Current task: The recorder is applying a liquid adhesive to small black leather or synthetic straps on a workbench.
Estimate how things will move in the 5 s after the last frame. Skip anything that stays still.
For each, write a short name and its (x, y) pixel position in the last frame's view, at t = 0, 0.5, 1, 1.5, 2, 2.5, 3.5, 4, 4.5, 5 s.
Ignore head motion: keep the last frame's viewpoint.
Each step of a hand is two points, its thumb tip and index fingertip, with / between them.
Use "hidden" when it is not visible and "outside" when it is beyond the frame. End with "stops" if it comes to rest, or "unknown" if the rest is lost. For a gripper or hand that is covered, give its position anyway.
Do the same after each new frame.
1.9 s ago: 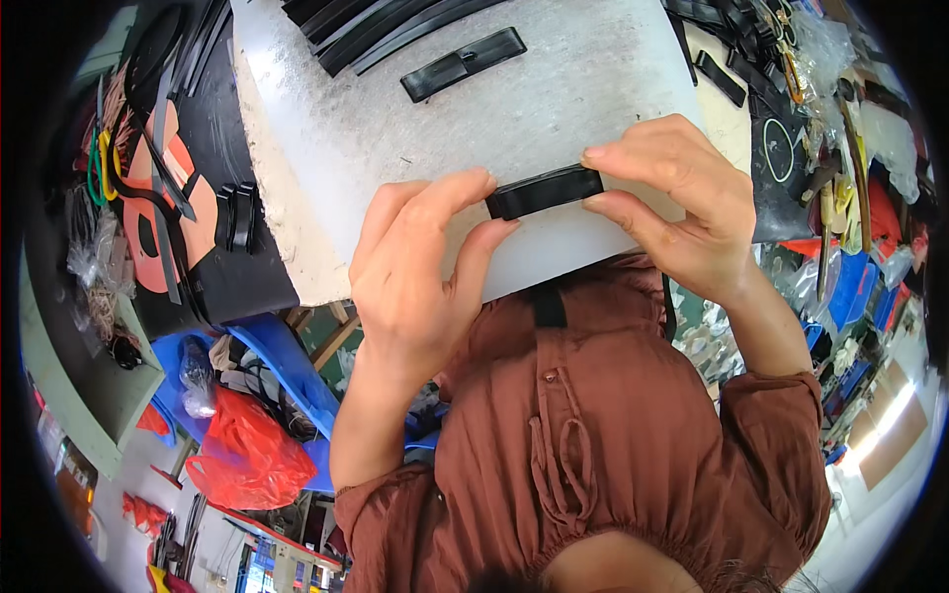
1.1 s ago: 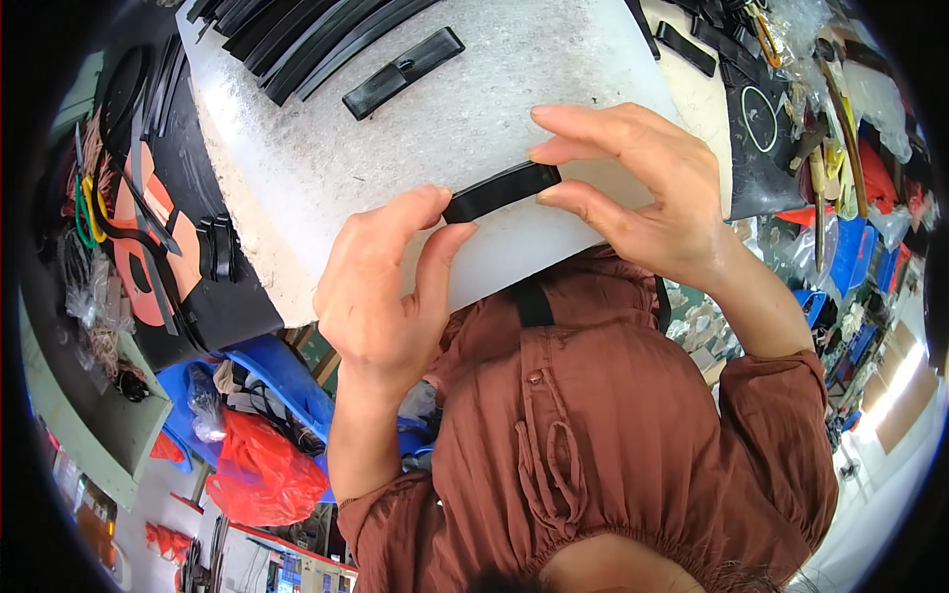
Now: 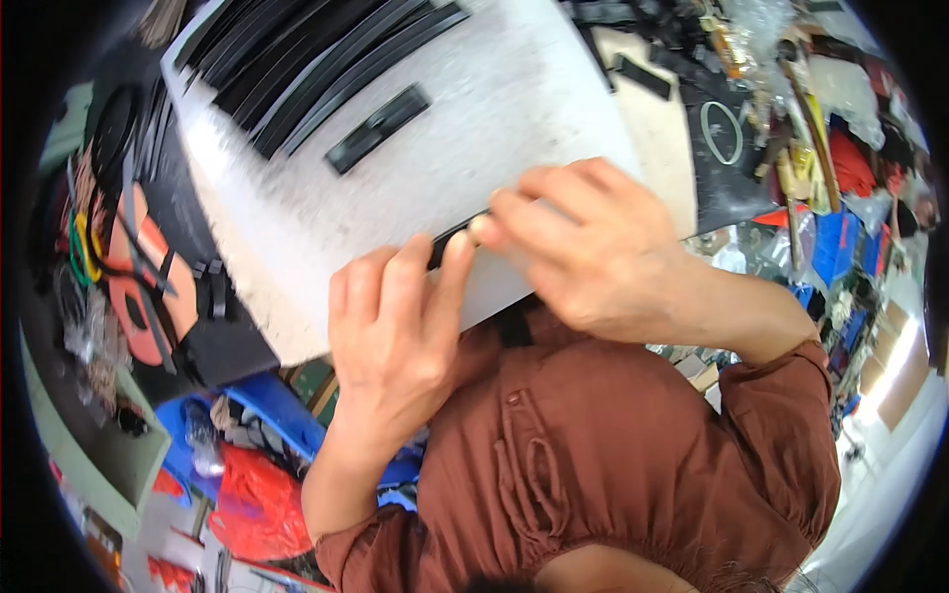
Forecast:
black leather bow loop: (458, 236) (497, 223) (250, 241) (172, 278) stops
folded black leather loop with center seam: (377, 129) (377, 129) (377, 129) (377, 129) (391, 160) (471, 249) (474, 235) stops
small black leather loop: (641, 76) (641, 76) (635, 72) (568, 152) (561, 151) (561, 126) (489, 301) (506, 290) (487, 251) (470, 261)
left hand: (441, 300)/(458, 234) (474, 292)/(478, 237) (245, 296)/(230, 269) (296, 216)/(269, 192) (349, 214)/(323, 191) (427, 289)/(410, 266) (475, 316)/(420, 246) (450, 283)/(446, 248) (420, 293)/(382, 263) (442, 286)/(412, 257)
right hand: (534, 272)/(514, 239) (560, 262)/(509, 219) (651, 108)/(651, 75) (609, 152)/(603, 131) (593, 175)/(589, 144) (596, 165)/(598, 126) (544, 273)/(529, 227) (545, 285)/(534, 257) (532, 244)/(513, 206) (517, 249)/(487, 206)

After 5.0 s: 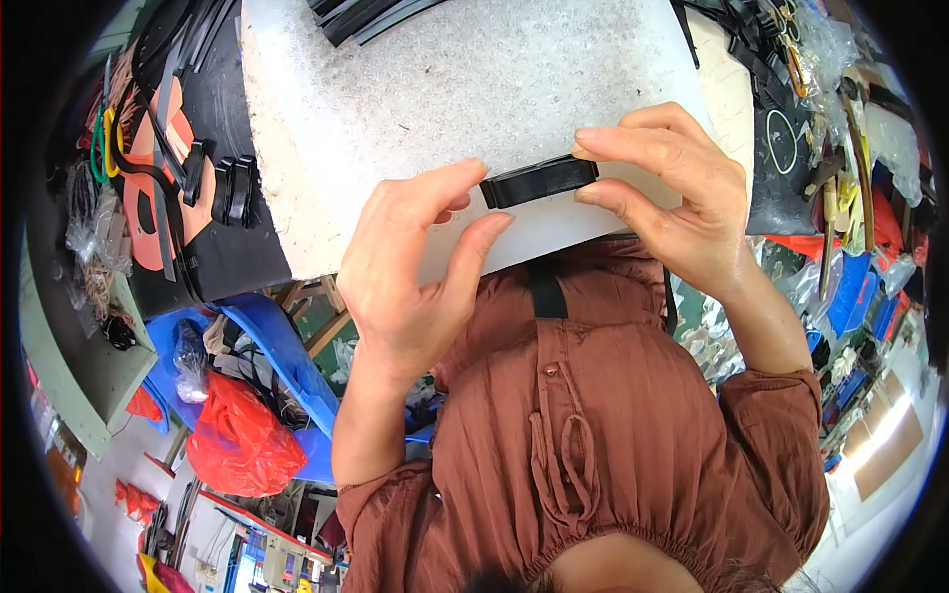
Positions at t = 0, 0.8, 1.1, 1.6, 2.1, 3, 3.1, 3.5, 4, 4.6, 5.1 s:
folded black leather loop with center seam: (531, 178) (530, 181) (529, 182) (530, 174) (526, 181) (573, 180) (574, 177) (566, 180) (287, 115) (256, 148) (236, 170)
small black leather loop: (544, 182) (541, 182) (538, 183) (536, 178) (531, 180) (569, 179) (571, 175) (564, 179) (280, 115) (252, 148) (236, 170)
black leather strip: hidden hidden hidden hidden hidden hidden hidden hidden hidden (478, 131) (560, 208)
black leather strip: hidden hidden hidden hidden hidden hidden hidden hidden hidden (499, 105) (524, 94)
black leather strip: hidden hidden hidden hidden hidden hidden hidden hidden hidden (439, 12) outside
left hand: (495, 216)/(477, 169) (488, 206)/(478, 175) (477, 209)/(468, 175) (480, 227)/(519, 183) (473, 236)/(519, 185) (528, 249)/(541, 183) (528, 251)/(549, 184) (520, 255)/(544, 187) (287, 182)/(262, 154) (269, 142)/(248, 111) (414, 62)/(420, 25)
right hand: (582, 192)/(569, 133) (579, 186)/(575, 104) (578, 186)/(567, 117) (600, 197)/(569, 177) (607, 232)/(558, 177) (625, 224)/(575, 174) (627, 228)/(575, 174) (620, 230)/(574, 175) (568, 33)/(506, 1) (586, 112)/(541, 90) (606, 146)/(562, 106)

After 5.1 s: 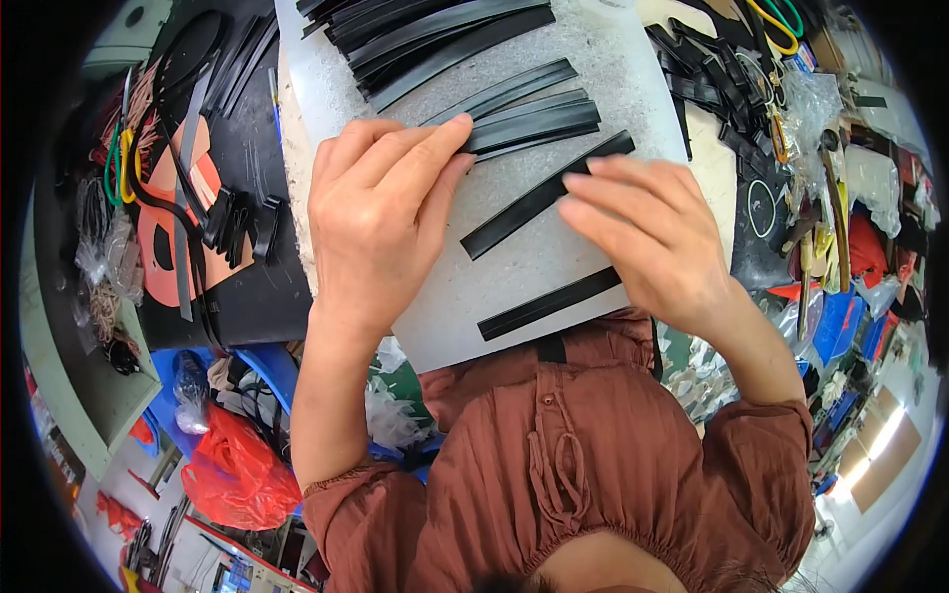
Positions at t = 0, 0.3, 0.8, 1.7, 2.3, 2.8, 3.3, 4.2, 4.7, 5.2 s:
black leather strip: (546, 194) (520, 220) (544, 248) stops
black leather strip: (497, 95) (498, 97) (505, 184) (529, 219) stops
black leather strip: (526, 135) (526, 135) (526, 135) (499, 184) (508, 172) stops
small white glue bottle: hidden hidden hidden hidden hidden (709, 265) (610, 302) (607, 299) (584, 272) (629, 244)
left hand: (452, 156)/(462, 125) (444, 140)/(458, 109) (436, 208)/(443, 181) (440, 196)/(456, 165) (541, 386)/(505, 259) (524, 432)/(492, 361) (555, 408)/(509, 332) (555, 410)/(510, 332) (546, 387)/(491, 297) (543, 383)/(491, 300)
right hand: (609, 237)/(577, 207) (585, 234)/(555, 208) (596, 169)/(566, 140) (581, 182)/(545, 163) outside (683, 283)/(702, 241) (641, 343)/(627, 301) (639, 340)/(625, 294) (621, 330)/(602, 273) (662, 290)/(640, 241)

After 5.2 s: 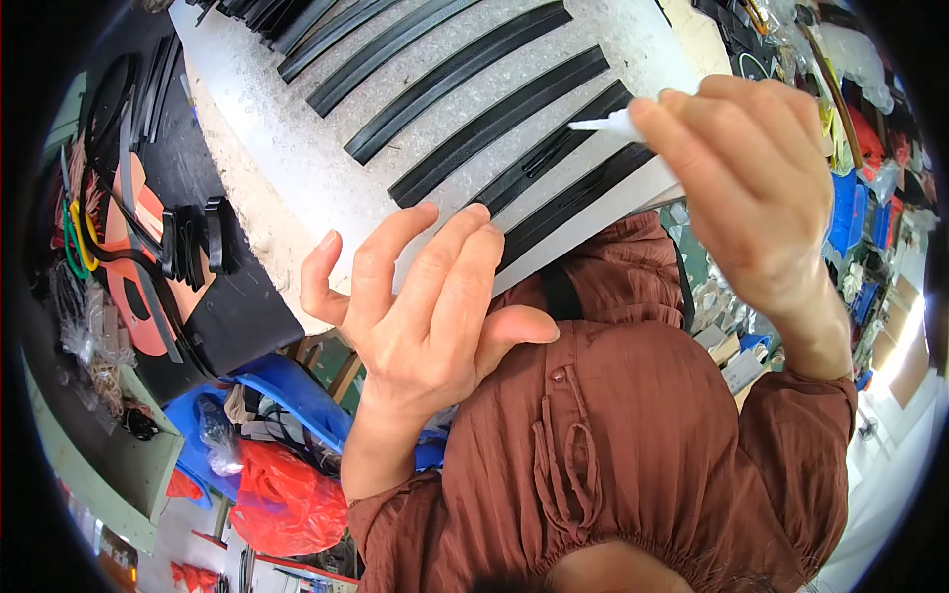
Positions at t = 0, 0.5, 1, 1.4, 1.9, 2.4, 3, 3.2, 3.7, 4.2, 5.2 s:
small white glue bottle: (629, 123) (545, 119) (573, 89) (491, 74) (532, 39) hidden hidden hidden hidden hidden hidden
left hand: (567, 321)/(478, 234) (545, 280)/(443, 180) (537, 275)/(440, 183) (509, 239)/(403, 146) (508, 227)/(409, 145) (397, 226)/(389, 197) (493, 261)/(477, 242) (498, 273)/(503, 270) (530, 257)/(553, 211) (528, 257)/(553, 207) (541, 258)/(536, 231)
right hand: (684, 174)/(642, 111) (617, 173)/(567, 100) (638, 139)/(599, 75) (582, 109)/(525, 45) (604, 69)/(548, 9) outside (653, 163)/(659, 146) (659, 177)/(653, 149) (632, 213)/(606, 187) (630, 235)/(595, 190) (612, 232)/(597, 209)

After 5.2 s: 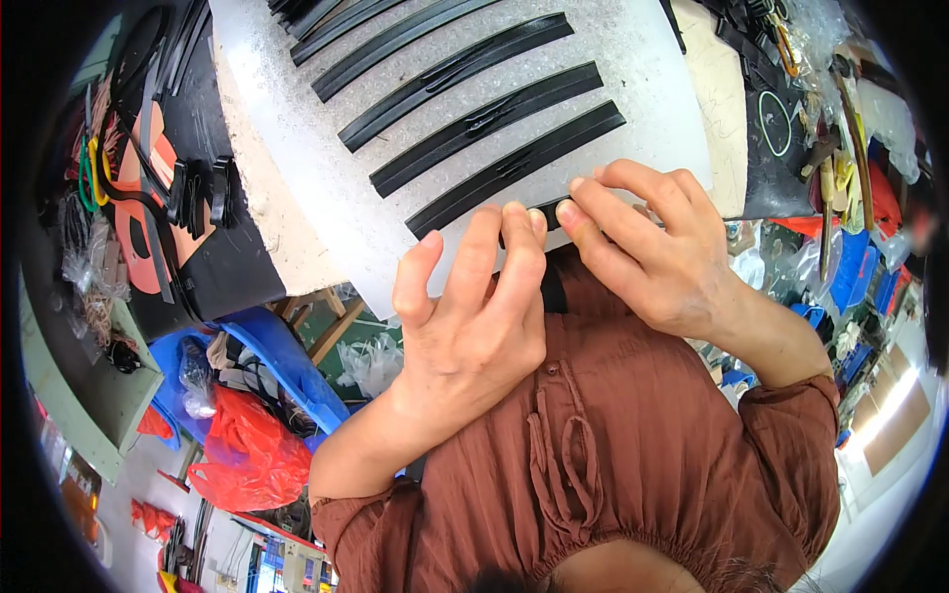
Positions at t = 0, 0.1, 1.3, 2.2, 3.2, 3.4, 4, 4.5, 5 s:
black leather strip: (485, 120) (485, 120) (485, 120) (485, 120) (485, 120) (485, 120) (490, 117) (492, 128) (505, 124)
left hand: (515, 257)/(514, 230) (517, 251)/(514, 221) (481, 191)/(477, 182) (476, 225)/(505, 166) (502, 209)/(502, 168) (500, 213)/(506, 169) (398, 175)/(386, 151) (417, 185)/(404, 176) (451, 187)/(481, 129)
right hand: (589, 244)/(576, 219) (588, 244)/(575, 216) (580, 149)/(576, 138) (602, 206)/(553, 149) (583, 201)/(558, 153) (585, 204)/(557, 155) (612, 108)/(579, 70) (607, 101)/(600, 83) (591, 147)/(527, 102)

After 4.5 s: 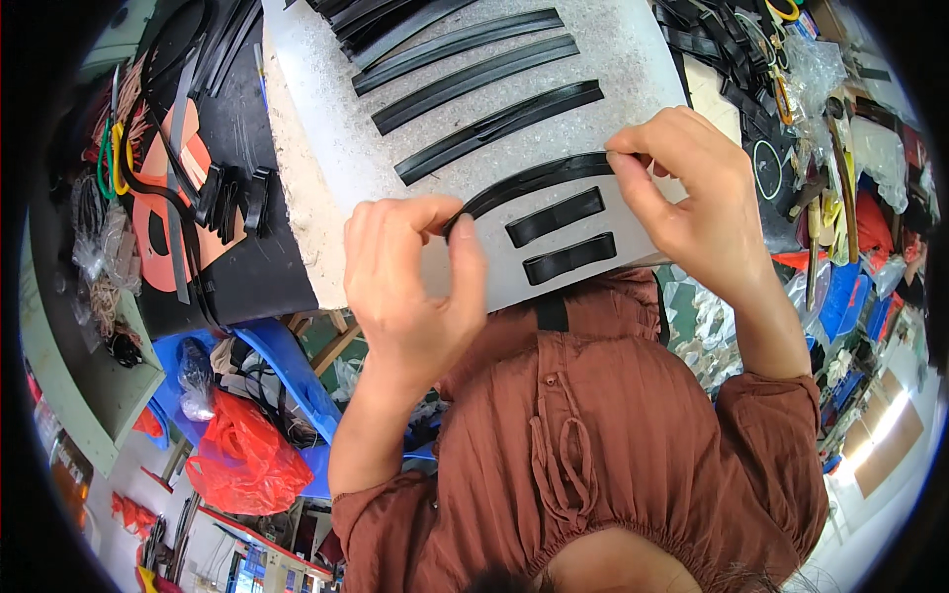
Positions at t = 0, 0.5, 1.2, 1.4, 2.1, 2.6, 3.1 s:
left hand: (457, 221)/(451, 213) (485, 224)/(519, 178) (490, 231)/(515, 179) (486, 242)/(509, 179) (498, 231)/(511, 183) (499, 248)/(509, 193) (424, 189)/(439, 154)
right hand: (625, 160)/(622, 146) (606, 197)/(560, 158) (598, 216)/(555, 161) (599, 217)/(559, 164) (592, 218)/(559, 169) (599, 226)/(559, 172) (618, 149)/(575, 111)

